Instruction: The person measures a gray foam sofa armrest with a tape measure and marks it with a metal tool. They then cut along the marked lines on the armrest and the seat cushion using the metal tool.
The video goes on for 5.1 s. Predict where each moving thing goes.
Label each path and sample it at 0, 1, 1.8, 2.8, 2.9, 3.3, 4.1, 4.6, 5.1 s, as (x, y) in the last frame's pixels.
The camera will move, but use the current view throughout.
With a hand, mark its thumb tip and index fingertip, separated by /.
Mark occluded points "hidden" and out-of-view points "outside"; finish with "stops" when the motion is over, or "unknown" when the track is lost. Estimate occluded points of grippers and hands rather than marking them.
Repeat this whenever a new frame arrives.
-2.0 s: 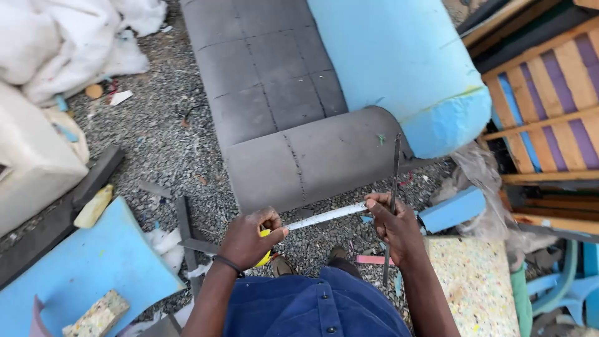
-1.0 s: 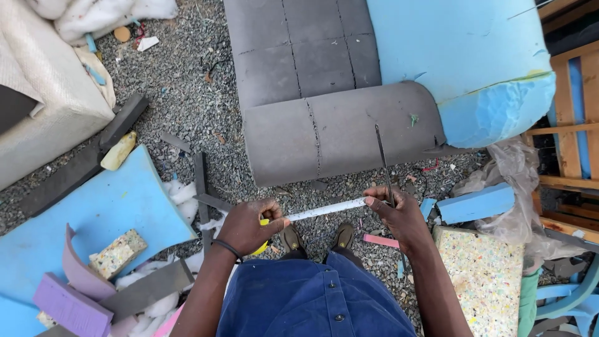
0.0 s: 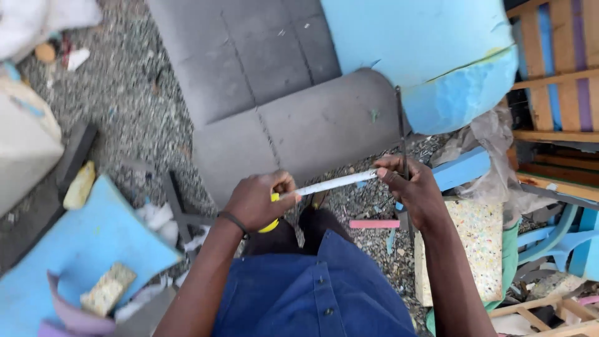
yellow tape measure: (272, 210) (236, 172) (213, 172) (220, 173) (221, 175) (224, 174) (176, 162) (213, 162) (256, 147)
long thin metal saw blade: (404, 161) (311, 176) (268, 173) (273, 168) (274, 172) (279, 172) (396, 172) (362, 150) (420, 105)
left hand: (297, 194)/(290, 193) (257, 175)/(253, 174) (233, 176)/(226, 176) (238, 176)/(229, 176) (239, 179)/(230, 178) (241, 177)/(233, 178) (201, 148)/(196, 151) (229, 147)/(225, 147) (266, 141)/(265, 140)
right hand: (381, 169)/(378, 164) (282, 178)/(289, 178) (242, 181)/(247, 182) (250, 182)/(251, 180) (249, 183)/(252, 181) (251, 184)/(255, 184) (417, 157)/(399, 151) (364, 140)/(367, 139) (416, 87)/(415, 86)

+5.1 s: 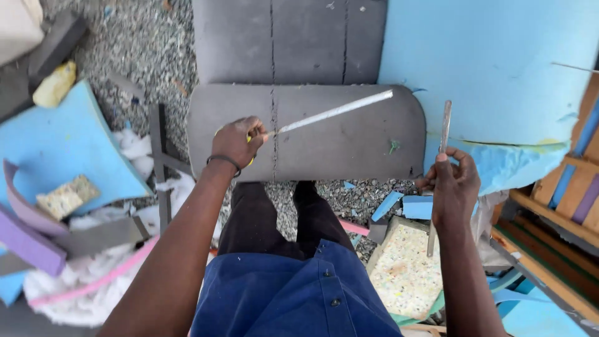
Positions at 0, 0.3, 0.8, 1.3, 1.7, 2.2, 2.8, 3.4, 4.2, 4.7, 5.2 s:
yellow tape measure: (250, 141) (249, 125) (251, 87) (254, 82) (258, 81) (255, 88) (252, 88) (248, 92) (247, 93) (246, 92) (252, 89)
long thin metal saw blade: (439, 176) (411, 149) (387, 101) (376, 79) (362, 76) (375, 56) (411, 75) (398, 69) (389, 54) (387, 46) (409, 77)
left hand: (263, 139)/(262, 136) (260, 126)/(261, 124) (259, 87)/(259, 87) (261, 85)/(264, 83) (269, 85)/(269, 83) (269, 85)/(270, 83) (265, 85)/(268, 85) (266, 90)/(264, 89) (264, 89)/(266, 88) (264, 88)/(266, 86) (268, 83)/(267, 83)
right hand: (444, 156)/(444, 151) (410, 132)/(413, 127) (374, 89)/(387, 79) (366, 82)/(366, 84) (353, 80)/(352, 83) (368, 59)/(370, 60) (414, 63)/(411, 67) (370, 68)/(369, 69) (365, 63)/(361, 66) (363, 61)/(359, 66) (398, 69)/(391, 71)

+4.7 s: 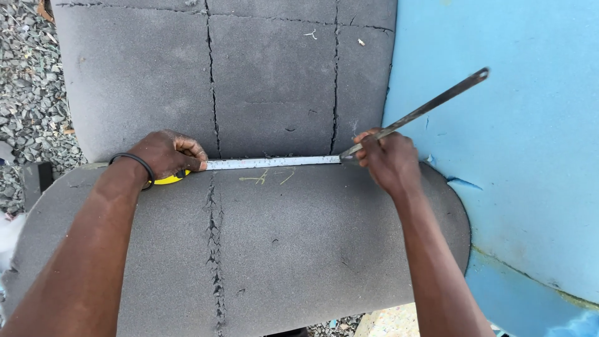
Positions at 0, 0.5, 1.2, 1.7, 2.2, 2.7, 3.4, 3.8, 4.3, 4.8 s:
yellow tape measure: (170, 177) (176, 183) (170, 266) (174, 266) (170, 268) (168, 265) (168, 266) (170, 291) (183, 329) (185, 330)
long thin metal saw blade: (409, 117) (471, 195) (433, 238) (424, 290) (425, 316) (429, 317) (422, 325) (435, 328) (447, 329) outside
left hand: (202, 168)/(206, 163) (205, 171)/(205, 170) (197, 255)/(198, 249) (203, 251)/(200, 252) (202, 250)/(196, 250) (200, 250)/(196, 247) (199, 249)/(196, 248) (207, 272)/(199, 268) (213, 310)/(209, 303) (209, 314)/(208, 307)
right hand: (369, 139)/(360, 142) (449, 178)/(429, 173) (431, 241)/(434, 216) (410, 274)/(408, 252) (398, 281)/(395, 254) (404, 290)/(401, 261) (399, 297)/(395, 268) (430, 319)/(425, 297) outside/(446, 300) outside

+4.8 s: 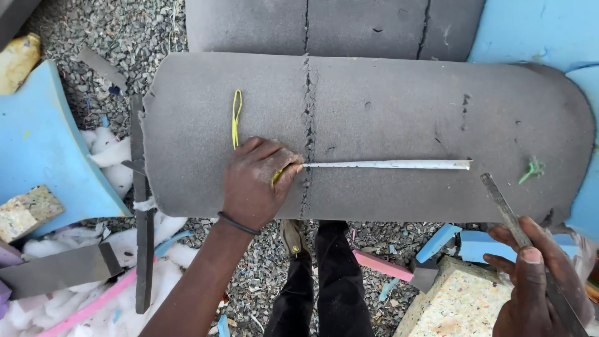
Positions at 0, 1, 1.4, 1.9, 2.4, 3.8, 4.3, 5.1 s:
yellow tape measure: (278, 175) (270, 174) (270, 171) (268, 172) (265, 170) (267, 165) (269, 162) (275, 215)
long thin metal saw blade: (533, 257) (521, 270) (516, 249) (514, 264) (505, 283) (501, 322) (473, 298) (465, 309)
left hand: (302, 160)/(298, 161) (297, 161)/(294, 161) (300, 161)/(293, 157) (298, 163)/(293, 161) (291, 161)/(288, 159) (296, 157)/(292, 156) (301, 156)/(293, 154) (299, 205)/(294, 201)
right hand: (524, 250)/(533, 219) (499, 235)/(494, 208) (499, 231)/(497, 203) (493, 233)/(492, 208) (486, 252)/(481, 224) (472, 304)/(482, 279) (477, 292)/(498, 285) (474, 297)/(481, 288)

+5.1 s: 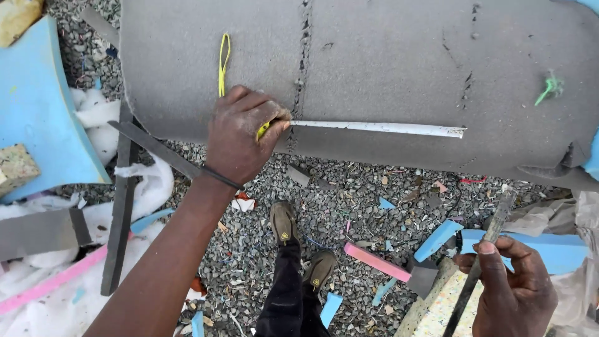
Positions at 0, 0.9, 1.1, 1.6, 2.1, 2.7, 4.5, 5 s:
yellow tape measure: (263, 130) (256, 131) (254, 132) (254, 131) (252, 129) (251, 125) (245, 113) (242, 107)
long thin metal saw blade: (478, 262) (451, 213) (450, 199) (456, 198) (449, 213) (436, 248) hidden hidden
left hand: (292, 119)/(286, 116) (283, 119)/(279, 120) (282, 119)/(276, 120) (282, 119)/(273, 119) (278, 119)/(274, 116) (285, 115)/(276, 115) (274, 105)/(270, 107) (276, 97)/(259, 93)
right hand: (488, 245)/(496, 238) (449, 191)/(457, 187) (449, 187)/(454, 184) (455, 194)/(454, 193) (451, 208)/(449, 208) (432, 243)/(434, 238) unknown

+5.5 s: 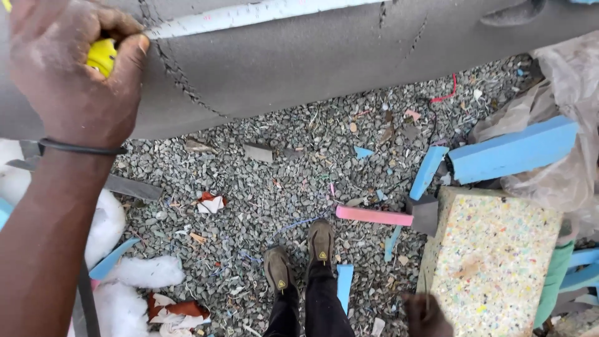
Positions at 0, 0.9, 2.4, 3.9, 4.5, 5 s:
yellow tape measure: (101, 56) (95, 59) (192, 108) (184, 106) (174, 117) (172, 117)
long thin metal saw blade: (426, 294) (397, 68) (390, 85) (389, 87) (376, 93) (353, 125)
left hand: (142, 35)/(125, 34) (134, 34)/(129, 37) (211, 105)/(205, 102) (195, 103)/(191, 108) (191, 100)/(188, 97) (190, 100)/(185, 98)
right hand: (408, 295)/(410, 307) (374, 44)/(407, 14) (367, 61)/(374, 53) (371, 63)/(382, 60) (375, 98)/(367, 79) (360, 103)/(377, 91)

